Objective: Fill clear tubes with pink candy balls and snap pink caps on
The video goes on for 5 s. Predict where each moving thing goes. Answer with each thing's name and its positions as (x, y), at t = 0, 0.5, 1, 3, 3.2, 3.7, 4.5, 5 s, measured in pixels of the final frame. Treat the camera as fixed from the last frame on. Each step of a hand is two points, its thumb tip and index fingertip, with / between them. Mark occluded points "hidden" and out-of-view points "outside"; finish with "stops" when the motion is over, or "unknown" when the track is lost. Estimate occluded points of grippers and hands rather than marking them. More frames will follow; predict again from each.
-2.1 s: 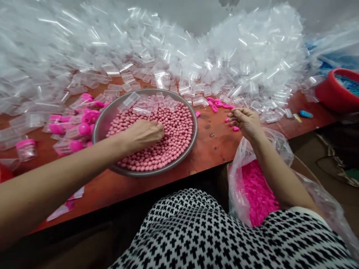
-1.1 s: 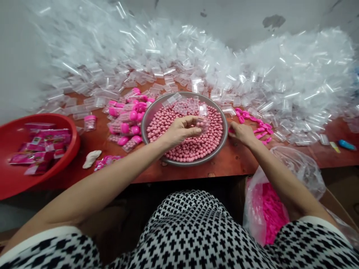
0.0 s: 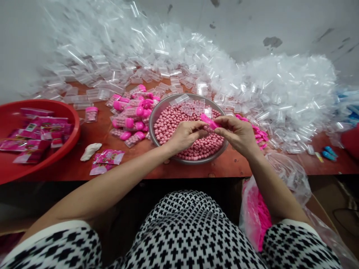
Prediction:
clear plastic tube: (181, 99) (181, 99) (181, 99) (181, 99) (181, 99) (176, 102) (180, 124) (195, 122)
pink plastic cap: hidden hidden hidden hidden hidden hidden (243, 126) (237, 140)
left hand: (210, 133)/(212, 132) (209, 132)/(213, 133) (207, 134)/(212, 137) (165, 89)/(165, 86) (187, 110)/(184, 110) (200, 111)/(195, 108) (176, 123)/(175, 126) (197, 125)/(195, 126)
right hand: (213, 129)/(213, 123) (211, 132)/(211, 129) (211, 136)/(209, 131) (212, 131)/(215, 115) (212, 131)/(212, 121) (224, 125)/(221, 119) (248, 130)/(245, 126) (235, 142)/(235, 140)

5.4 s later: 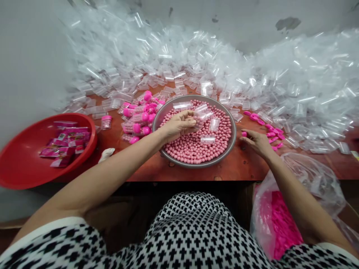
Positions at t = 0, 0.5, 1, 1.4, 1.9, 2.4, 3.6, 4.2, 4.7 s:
clear plastic tube: (196, 123) (205, 124) (204, 127) (204, 133) (202, 136) (200, 129) hidden hidden hidden
pink plastic cap: (244, 134) (243, 135) (243, 130) (212, 128) (209, 133) (212, 128) hidden hidden hidden
clear plastic tube: (208, 140) (208, 140) (208, 140) (208, 140) (208, 140) (208, 140) (208, 140) (205, 138) (190, 132)
pink plastic cap: hidden hidden hidden hidden hidden hidden hidden (256, 114) (248, 113)
left hand: (199, 123)/(197, 117) (203, 126)/(204, 129) (208, 128)/(206, 125) (210, 137)/(212, 137) (207, 137)/(209, 140) (206, 131)/(209, 130) (162, 97)/(161, 89) (214, 139)/(204, 136) (198, 132)/(194, 133)
right hand: (241, 138)/(240, 132) (240, 138)/(240, 134) (239, 125)/(237, 120) (211, 133)/(205, 120) (209, 140)/(203, 128) (219, 140)/(214, 124) (234, 111)/(224, 119) (257, 135)/(251, 136) (253, 114)/(249, 114)

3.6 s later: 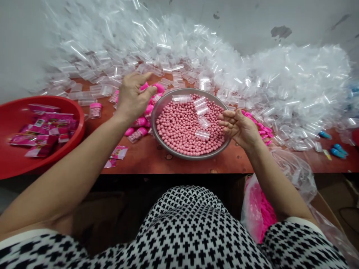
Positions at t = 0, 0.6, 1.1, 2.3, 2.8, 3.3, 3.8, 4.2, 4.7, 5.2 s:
clear plastic tube: (203, 134) (207, 132) (196, 124) (208, 124) (210, 126) (208, 128) (204, 124) (207, 127) (203, 127) (206, 132)
pink plastic cap: hidden (252, 111) (242, 112) hidden (244, 125) (222, 126) (223, 128) (210, 122) (208, 124) (210, 131)
left hand: (164, 86)/(162, 78) (212, 133)/(201, 131) (197, 126)/(193, 127) (213, 127)/(212, 122) (213, 129)/(212, 125) (210, 131)/(210, 131) (204, 127)/(206, 130) (208, 129)/(212, 129) (206, 128)/(209, 128) (208, 132)/(209, 135)
right hand: (235, 106)/(223, 114) (252, 130)/(246, 132) (246, 113)/(242, 113) (233, 131)/(226, 129) (237, 122)/(238, 115) (218, 131)/(211, 117) (220, 131)/(212, 124) (211, 125)/(206, 122) (209, 129)/(204, 119) (214, 136)/(207, 130)

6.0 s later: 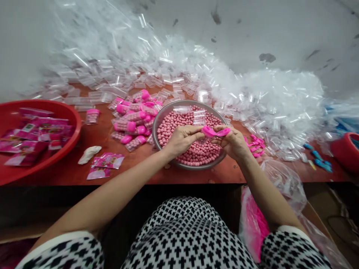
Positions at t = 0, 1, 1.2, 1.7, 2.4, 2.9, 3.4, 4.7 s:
clear plastic tube: (205, 136) (138, 100) hidden hidden hidden hidden hidden hidden
pink plastic cap: (215, 132) (147, 92) hidden hidden hidden hidden hidden hidden
clear plastic tube: (182, 109) (182, 109) (182, 109) (191, 115) (192, 121) (203, 129) (215, 137) (198, 135)
pink plastic cap: hidden hidden hidden hidden hidden (251, 143) (243, 141) (203, 132)
left hand: (207, 135)/(210, 133) (151, 96)/(147, 90) (168, 103)/(168, 100) (188, 118)/(189, 115) (194, 126)/(187, 122) (207, 144)/(204, 147) (218, 142)/(216, 135) (202, 135)/(203, 136)
right hand: (225, 133)/(215, 130) (231, 127)/(222, 127) (231, 129)/(224, 128) (210, 133)/(210, 121) (207, 118)/(206, 111) (250, 140)/(246, 138) (244, 143)/(247, 147) (209, 138)/(205, 134)

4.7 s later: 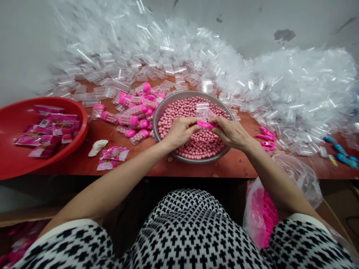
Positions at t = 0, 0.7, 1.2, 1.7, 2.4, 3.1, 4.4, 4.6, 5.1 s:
pink plastic cap: (205, 125) (202, 124) (205, 115) (207, 123) (204, 121) (202, 119) (197, 113) stops
left hand: (204, 128)/(205, 129) (203, 127)/(204, 131) (206, 130)/(209, 129) (204, 132)/(206, 134) (205, 132)/(203, 137) (199, 126)/(201, 126) (196, 120)/(198, 119) (195, 119)/(197, 120) (198, 119)/(195, 120)
right hand: (211, 131)/(208, 127) (207, 130)/(204, 126) (207, 124)/(206, 122) (207, 133)/(206, 132) (202, 131)/(190, 118) (195, 130)/(200, 114) (192, 125)/(195, 105) (189, 128)/(195, 105) (190, 128)/(196, 104)

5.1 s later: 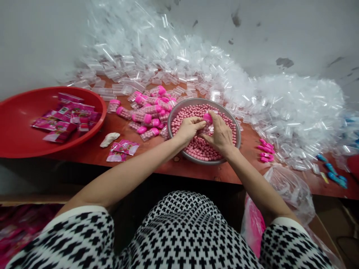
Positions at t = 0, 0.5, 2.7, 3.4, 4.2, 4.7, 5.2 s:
clear plastic tube: hidden (209, 128) (218, 131) (216, 132) (220, 138) (219, 131) (214, 135)
pink plastic cap: hidden hidden (259, 140) (233, 133) (235, 136) (237, 129) (220, 133)
right hand: (200, 131)/(208, 110) (215, 131)/(220, 117) (259, 140)/(257, 137) (234, 133)/(230, 127) (236, 136)/(232, 130) (237, 130)/(234, 123) (222, 137)/(218, 130)

